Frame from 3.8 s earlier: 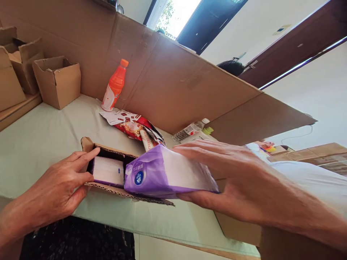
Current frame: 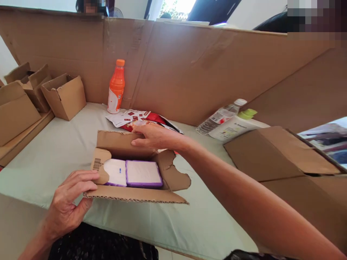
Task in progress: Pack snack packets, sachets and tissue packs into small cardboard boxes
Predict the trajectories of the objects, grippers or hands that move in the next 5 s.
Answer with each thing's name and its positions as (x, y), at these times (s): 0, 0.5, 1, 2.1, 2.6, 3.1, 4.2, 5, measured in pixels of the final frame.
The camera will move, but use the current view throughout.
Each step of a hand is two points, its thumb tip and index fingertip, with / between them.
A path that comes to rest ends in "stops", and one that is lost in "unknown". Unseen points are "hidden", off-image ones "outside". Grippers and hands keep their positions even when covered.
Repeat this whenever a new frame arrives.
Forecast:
small cardboard box with barcode: (136, 173) (129, 171) (123, 171) (113, 170) (244, 158) (249, 141) (241, 144) (241, 144)
small plain cardboard box: (65, 97) (65, 97) (65, 97) (65, 97) (65, 97) (65, 97) (65, 94) (122, 149)
left hand: (89, 190)/(98, 189) (93, 180)/(95, 161) (96, 182)/(100, 170) unknown
right hand: (133, 142)/(133, 139) (187, 168)/(182, 163) (166, 172)/(154, 169) (148, 193)/(130, 165) (257, 165)/(269, 150) (253, 132)/(282, 126) (153, 162)/(154, 154) (160, 155)/(166, 141)

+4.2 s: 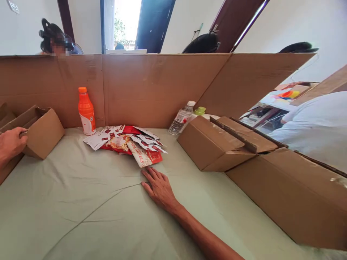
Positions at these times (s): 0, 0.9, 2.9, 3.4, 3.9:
small plain cardboard box: (37, 132) (101, 185) (108, 192) stops
red and beige snack packet: (145, 155) (144, 155) hidden (120, 206) (120, 206)
white sachets with brown squares: (147, 143) (147, 143) (147, 143) (149, 154) (173, 133)
left hand: (33, 131)/(31, 133) (49, 232)/(30, 206) (89, 220)/(93, 212) (83, 227)/(104, 223) (78, 230)/(97, 226)
right hand: (143, 182)/(142, 172) (147, 172)/(148, 157) (107, 208)/(108, 213) (158, 166)/(151, 155) (176, 155)/(162, 157)

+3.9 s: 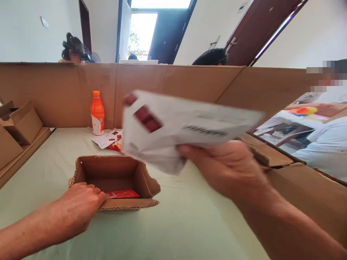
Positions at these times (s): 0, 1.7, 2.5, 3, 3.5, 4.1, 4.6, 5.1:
small plain cardboard box: (113, 184) (119, 194) (111, 179) (116, 182) (118, 188) (117, 188) (113, 188) (115, 187)
white sachets with brown squares: (176, 130) (107, 187) (115, 184) (115, 184) (123, 189) (116, 193) (99, 192) (99, 192)
white sachet with brown squares: (156, 138) (156, 138) (156, 138) (156, 136) (159, 134) (113, 173) (108, 175) (103, 179)
left hand: (84, 208)/(100, 210) (92, 221)/(103, 211) (89, 205)/(99, 187) (103, 179)/(104, 189) (101, 189)/(101, 196) (93, 189)/(93, 200) (73, 201)/(74, 175) (89, 204)/(74, 178)
right hand: (177, 148)/(164, 150) (120, 184)/(119, 187) (170, 141)/(168, 137) unknown

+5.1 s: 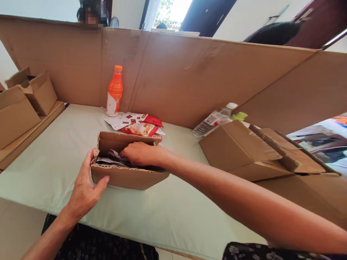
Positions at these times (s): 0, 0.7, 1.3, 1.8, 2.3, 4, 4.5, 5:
small plain cardboard box: (130, 162) (129, 160) (130, 163) (112, 159) (238, 193) outside stops
small taped cardboard box: (16, 116) (16, 116) (16, 116) hidden hidden hidden (153, 156) (123, 150)
white sachet with brown squares: (117, 155) (128, 154) hidden hidden hidden hidden hidden hidden
left hand: (105, 174)/(91, 150) (103, 169)/(101, 153) (104, 160)/(106, 146) unknown
right hand: (129, 158)/(126, 162) (161, 153)/(147, 153) (147, 168)/(137, 152) (137, 170)/(130, 152) (245, 225)/(250, 200) (138, 211)/(132, 196) (149, 197)/(156, 174) (148, 179)/(144, 164)

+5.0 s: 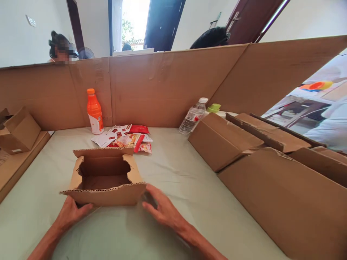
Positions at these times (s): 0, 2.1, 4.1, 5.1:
small taped cardboard box: (106, 178) (125, 202) hidden (122, 244)
large red snack bag: (127, 142) (304, 109) hidden (124, 210)
white Super Meal sachet: (105, 139) (105, 139) (105, 138) (102, 180)
left hand: (91, 201)/(87, 192) (105, 230)/(118, 201) unknown
right hand: (146, 200)/(139, 183) (176, 171)/(172, 168) (109, 144)/(106, 146) (128, 168)/(118, 158)

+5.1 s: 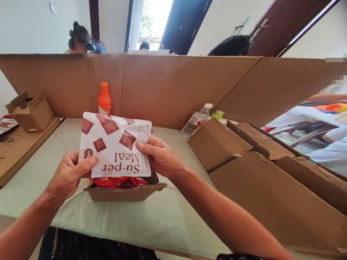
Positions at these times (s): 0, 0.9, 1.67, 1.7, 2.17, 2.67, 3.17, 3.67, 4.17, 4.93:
small taped cardboard box: (126, 186) (125, 176) (126, 171) (127, 171) (129, 181) (126, 174) (127, 176) (125, 176) (122, 171) (119, 174)
white Super Meal sachet: (115, 147) (123, 168) (121, 171) (121, 171) (121, 171) (121, 171) (121, 171) (121, 171) (121, 171) hidden
white sachet with brown squares: (124, 125) (124, 125) (124, 125) (124, 125) (118, 123) (147, 130) (122, 155) (115, 169) (122, 167) hidden
left hand: (101, 156)/(99, 160) (114, 198)/(117, 194) (108, 188)/(113, 190) (108, 189)/(113, 190) (109, 197)/(109, 193) (110, 189)/(108, 190) (108, 187)/(105, 189) (108, 190)/(105, 190) (103, 187)/(112, 179) (91, 180)/(90, 167)
right hand: (135, 143)/(126, 139) (142, 166)/(134, 171) (133, 124)/(127, 123) (133, 127)/(127, 123) (118, 127)/(121, 124) (152, 141)/(144, 145) (151, 156)/(148, 163) (125, 166)/(120, 165) (133, 157)/(127, 156) (140, 170)/(131, 156)

